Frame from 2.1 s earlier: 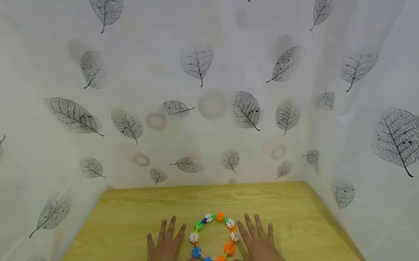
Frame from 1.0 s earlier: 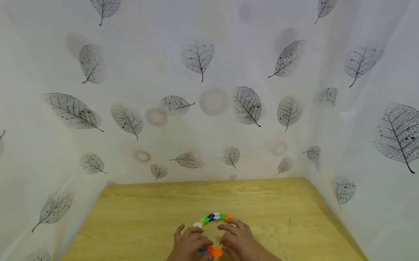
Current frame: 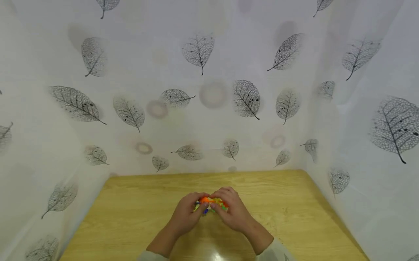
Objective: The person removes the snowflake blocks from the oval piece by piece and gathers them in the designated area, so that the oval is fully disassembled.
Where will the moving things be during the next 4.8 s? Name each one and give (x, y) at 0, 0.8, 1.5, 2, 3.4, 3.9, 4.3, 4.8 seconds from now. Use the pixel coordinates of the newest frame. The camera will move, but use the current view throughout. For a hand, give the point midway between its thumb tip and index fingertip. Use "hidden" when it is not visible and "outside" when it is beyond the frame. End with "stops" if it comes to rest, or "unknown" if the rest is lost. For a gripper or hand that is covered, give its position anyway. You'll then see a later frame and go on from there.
multicolored snowflake block ring: (209, 206) (208, 207) (209, 210) (211, 217) (210, 219) stops
yellow snowflake block: (215, 212) (213, 199) (217, 194) (214, 196) (207, 202) (207, 203) (205, 204) (181, 196)
orange snowflake block: hidden (219, 201) (223, 196) (220, 198) (213, 203) stops
left hand: (210, 201) (207, 199) (198, 196) (201, 198) (205, 203) (205, 203) (202, 204) (179, 196)

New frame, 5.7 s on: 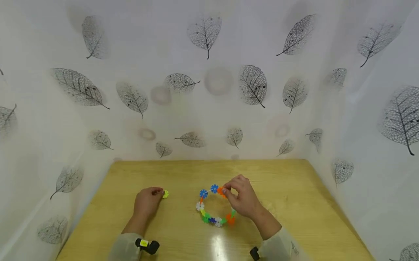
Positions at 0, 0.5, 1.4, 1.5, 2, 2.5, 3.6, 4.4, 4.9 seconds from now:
multicolored snowflake block ring: (217, 205) (217, 205) (216, 204) (216, 204) (213, 205) (212, 208) (211, 210) (210, 212) (209, 213)
orange snowflake block: (221, 191) (221, 191) (221, 190) (221, 190) (216, 192) (214, 193) (211, 191) (209, 193) (202, 187)
left hand: (162, 192) (162, 192) (181, 188) (186, 188) (209, 193) (211, 193) (209, 192) (207, 195) (198, 190)
right hand: (222, 193) (222, 192) (221, 190) (221, 190) (217, 192) (217, 192) (214, 196) stops

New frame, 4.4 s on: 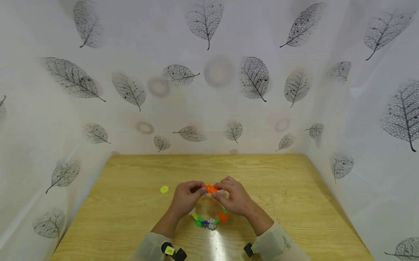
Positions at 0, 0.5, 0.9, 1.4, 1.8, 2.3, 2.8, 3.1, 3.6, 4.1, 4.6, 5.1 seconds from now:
multicolored snowflake block ring: (209, 207) (209, 208) (212, 206) (216, 202) (217, 202) (217, 202) (216, 202) (216, 201) (215, 201) (213, 202) (212, 204) (210, 204)
orange snowflake block: (209, 188) (201, 183) (184, 174) (167, 175) (159, 183) (157, 188) stops
white snowflake block: hidden (223, 194) (223, 191) (229, 188) (230, 188) (229, 189) (230, 189) (230, 189) (229, 190) (225, 191) (222, 191) (220, 191)
left hand: (207, 190) (197, 185) (181, 175) (163, 176) (155, 183) (152, 187) (152, 189) (152, 190) (173, 186) (206, 192) stops
right hand: (212, 193) (215, 194) (215, 192) (218, 188) (220, 189) (219, 190) (219, 190) (220, 189) (219, 191) (215, 193) (213, 195) (219, 194)

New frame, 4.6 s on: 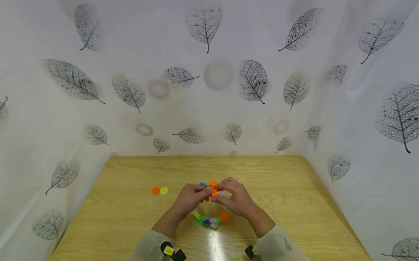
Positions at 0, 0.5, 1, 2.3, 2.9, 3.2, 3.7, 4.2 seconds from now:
orange snowflake block: (214, 192) (213, 191) (210, 191) (169, 181) (150, 189) (148, 189) (148, 190) hidden
left hand: (210, 195) (209, 193) (207, 193) (165, 180) (145, 188) (143, 189) (143, 190) (149, 188)
right hand: (212, 195) (218, 195) (217, 195) (222, 196) (221, 196) (221, 196) (221, 197) (221, 193)

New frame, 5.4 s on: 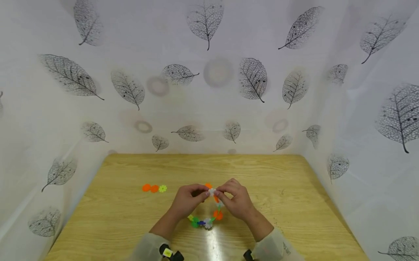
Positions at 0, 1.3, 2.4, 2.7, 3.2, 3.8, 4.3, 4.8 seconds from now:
white snowflake block: (212, 192) (192, 185) (150, 186) (145, 186) (139, 188) stops
left hand: (209, 194) (188, 186) (144, 187) (139, 187) (132, 188) (132, 189) (132, 189) (141, 191)

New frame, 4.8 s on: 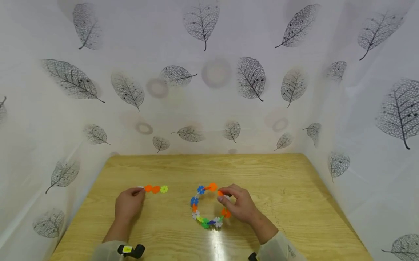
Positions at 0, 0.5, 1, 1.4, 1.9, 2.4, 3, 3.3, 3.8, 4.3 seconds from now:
multicolored snowflake block ring: (210, 206) (210, 205) (209, 205) (206, 204) (205, 206) (202, 207) (201, 207) (205, 206) stops
orange snowflake block: (221, 194) (220, 193) (218, 193) (214, 194) (211, 197) (208, 196) (202, 194) (188, 186) (173, 195) (161, 197)
left hand: (143, 191) (176, 193) (197, 198) (208, 197) (209, 199) (205, 198) (195, 194) (184, 187) (169, 194) (157, 196)
right hand: (218, 196) (217, 196) (215, 197) (211, 197) (208, 199) (213, 201) (212, 201) (218, 199) stops

